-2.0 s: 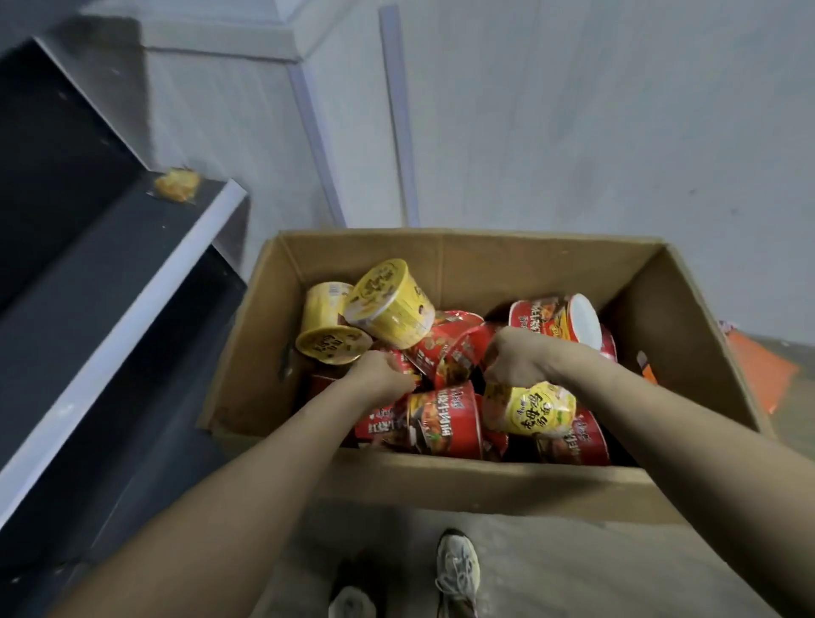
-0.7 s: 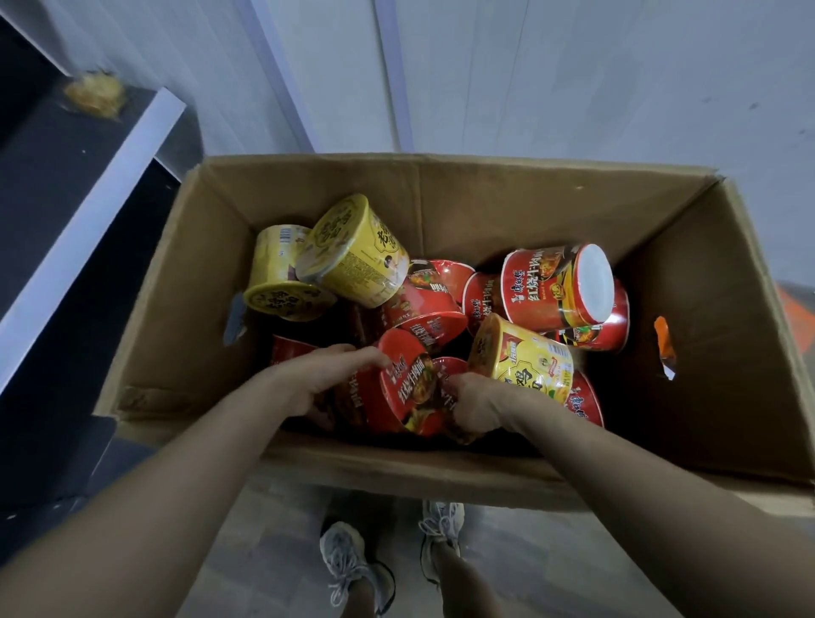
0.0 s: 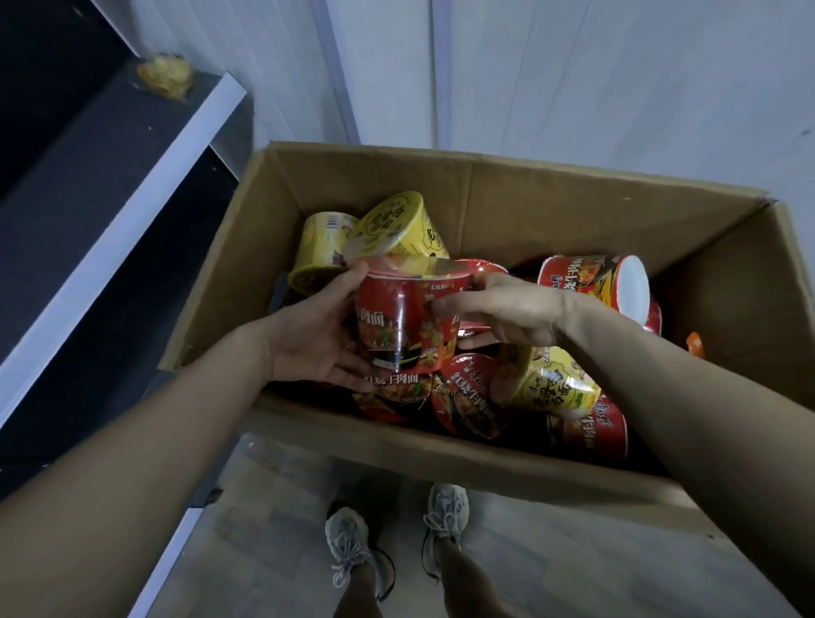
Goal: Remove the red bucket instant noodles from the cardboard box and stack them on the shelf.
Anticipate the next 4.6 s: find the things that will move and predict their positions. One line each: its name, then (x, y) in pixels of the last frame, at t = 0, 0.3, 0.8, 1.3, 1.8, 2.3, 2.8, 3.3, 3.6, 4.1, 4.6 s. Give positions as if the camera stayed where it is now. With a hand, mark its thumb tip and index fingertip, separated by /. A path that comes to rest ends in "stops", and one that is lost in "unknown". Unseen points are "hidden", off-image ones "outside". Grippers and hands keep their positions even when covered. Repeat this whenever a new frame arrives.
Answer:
red instant noodle bucket: (407, 316) (381, 267) (123, 120) outside hidden hidden outside outside outside outside outside
left hand: (379, 272)/(398, 310) (394, 338)/(375, 272) (183, 224)/(131, 110) outside unknown
right hand: (432, 315)/(422, 295) (412, 302)/(397, 237) (195, 174)/(149, 49) unknown

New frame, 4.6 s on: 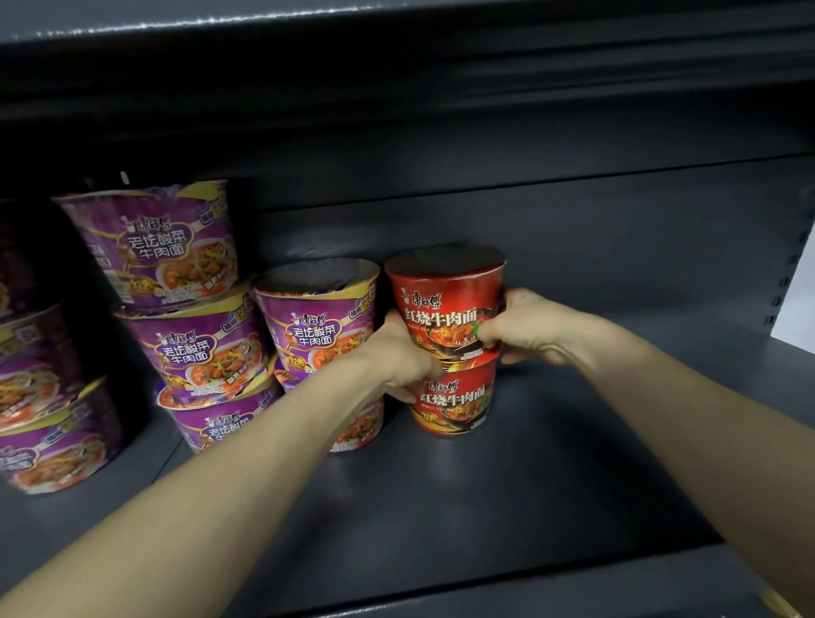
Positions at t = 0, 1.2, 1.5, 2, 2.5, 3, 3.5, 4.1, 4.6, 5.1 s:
left hand: (440, 375)/(414, 329) (471, 352)/(415, 327) (455, 361)/(405, 336) (531, 549)/(518, 517) outside unknown
right hand: (480, 342)/(475, 312) (466, 357)/(462, 319) (473, 366)/(475, 334) (573, 606)/(578, 611) unknown

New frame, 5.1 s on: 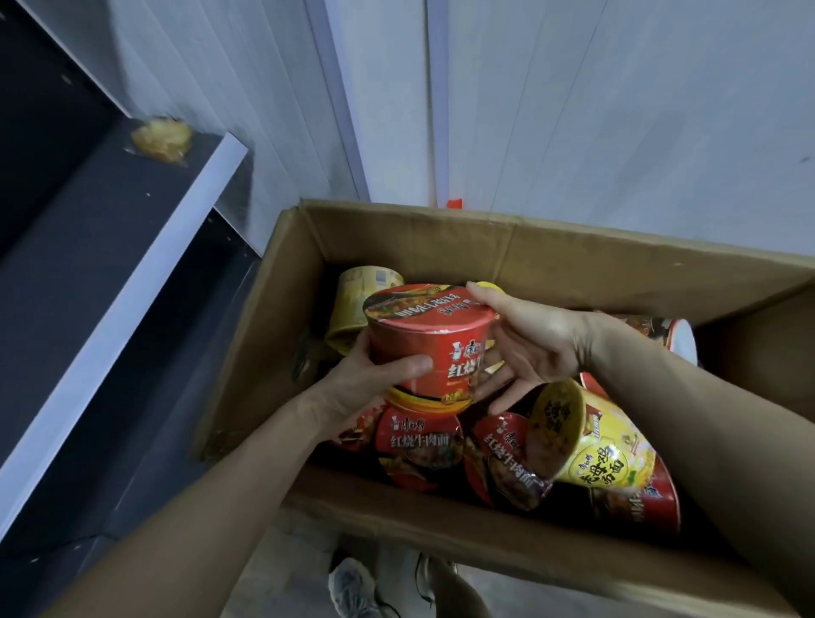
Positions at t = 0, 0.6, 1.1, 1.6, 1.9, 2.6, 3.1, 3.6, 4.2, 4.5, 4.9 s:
red instant noodle bucket: (429, 347) (390, 275) (300, 222) (166, 197) outside hidden hidden hidden hidden hidden hidden
left hand: (435, 370)/(416, 316) (416, 304)/(384, 248) (315, 280)/(265, 185) (142, 256)/(111, 167) outside unknown
right hand: (465, 286)/(444, 360) (434, 312)/(402, 236) (360, 235)/(337, 146) (214, 172)/(218, 135) outside unknown

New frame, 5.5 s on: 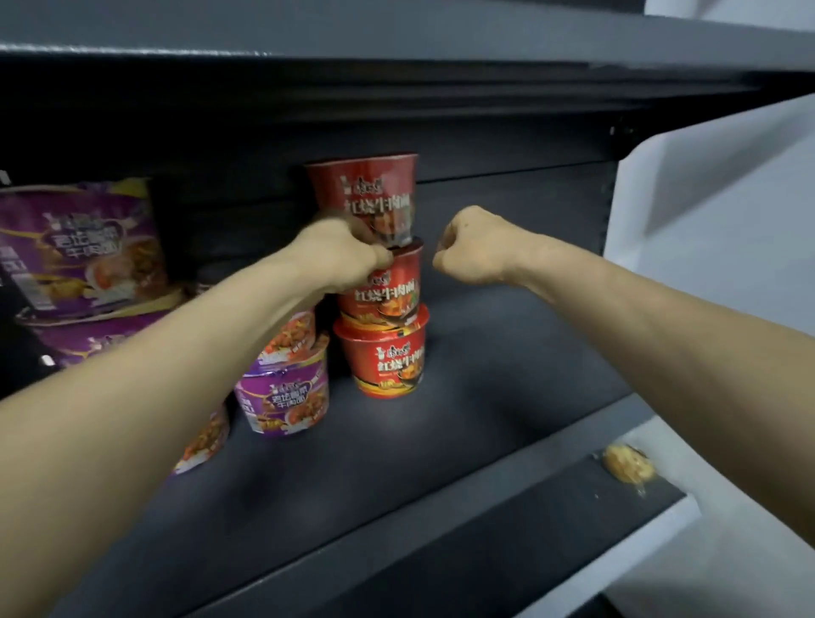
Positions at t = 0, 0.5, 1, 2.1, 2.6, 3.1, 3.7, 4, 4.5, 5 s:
left hand: (394, 255)/(386, 259) (598, 356)/(599, 365) outside outside outside outside outside outside outside outside
right hand: (432, 256)/(435, 258) (635, 374)/(649, 383) outside outside outside outside outside outside outside outside

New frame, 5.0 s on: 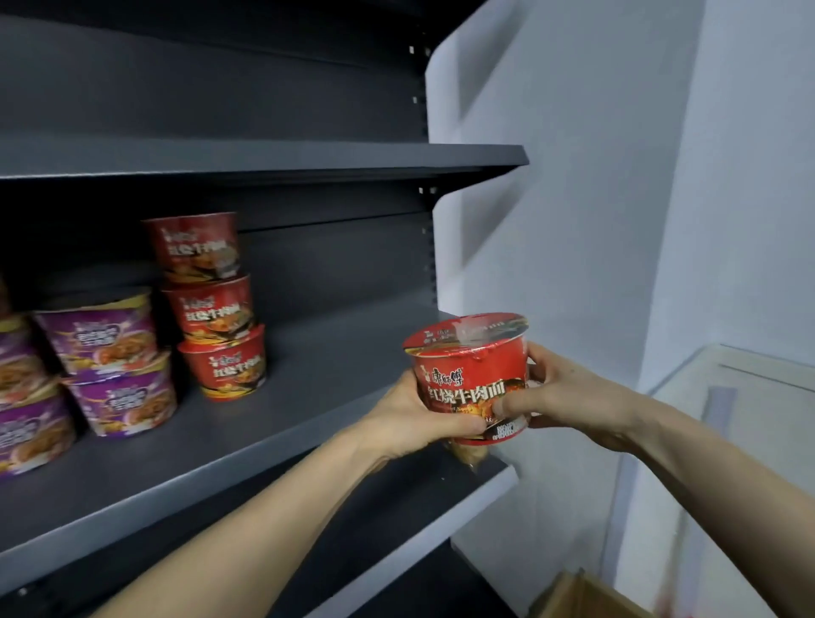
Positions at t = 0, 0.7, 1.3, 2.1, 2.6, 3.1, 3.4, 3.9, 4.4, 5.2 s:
red instant noodle bucket: (471, 378) (333, 345) (319, 340) (313, 342) stops
left hand: (482, 431)/(459, 374) (343, 377)/(308, 342) (334, 363)/(295, 344) (329, 361)/(284, 348) (330, 361)/(287, 357) (374, 377)/(356, 368) (472, 432)/(460, 420) outside outside outside
right hand: (493, 411)/(481, 355) (337, 364)/(342, 334) (332, 352)/(336, 328) (321, 350)/(327, 329) (330, 354)/(331, 343) (396, 384)/(391, 388) (485, 440)/(477, 448) outside outside outside

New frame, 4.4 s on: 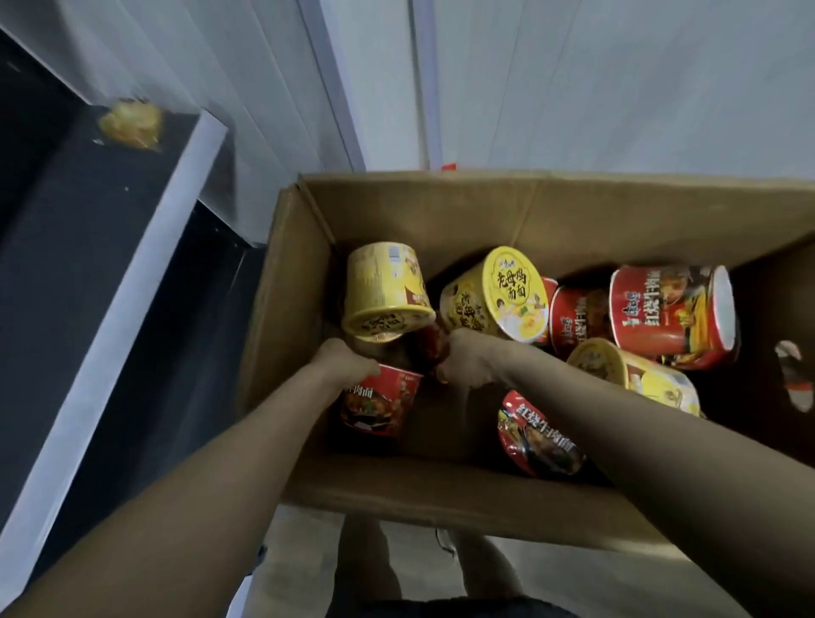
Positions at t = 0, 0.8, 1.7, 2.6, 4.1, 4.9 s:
red instant noodle bucket: (379, 399) (388, 405) (410, 392) (234, 120) hidden hidden
left hand: (383, 368)/(356, 356) (397, 394)/(359, 375) (426, 365)/(386, 377) (225, 128)/(251, 123) unknown
right hand: (445, 369)/(446, 372) (391, 396)/(414, 382) (399, 381)/(429, 377) (279, 123)/(300, 114) unknown

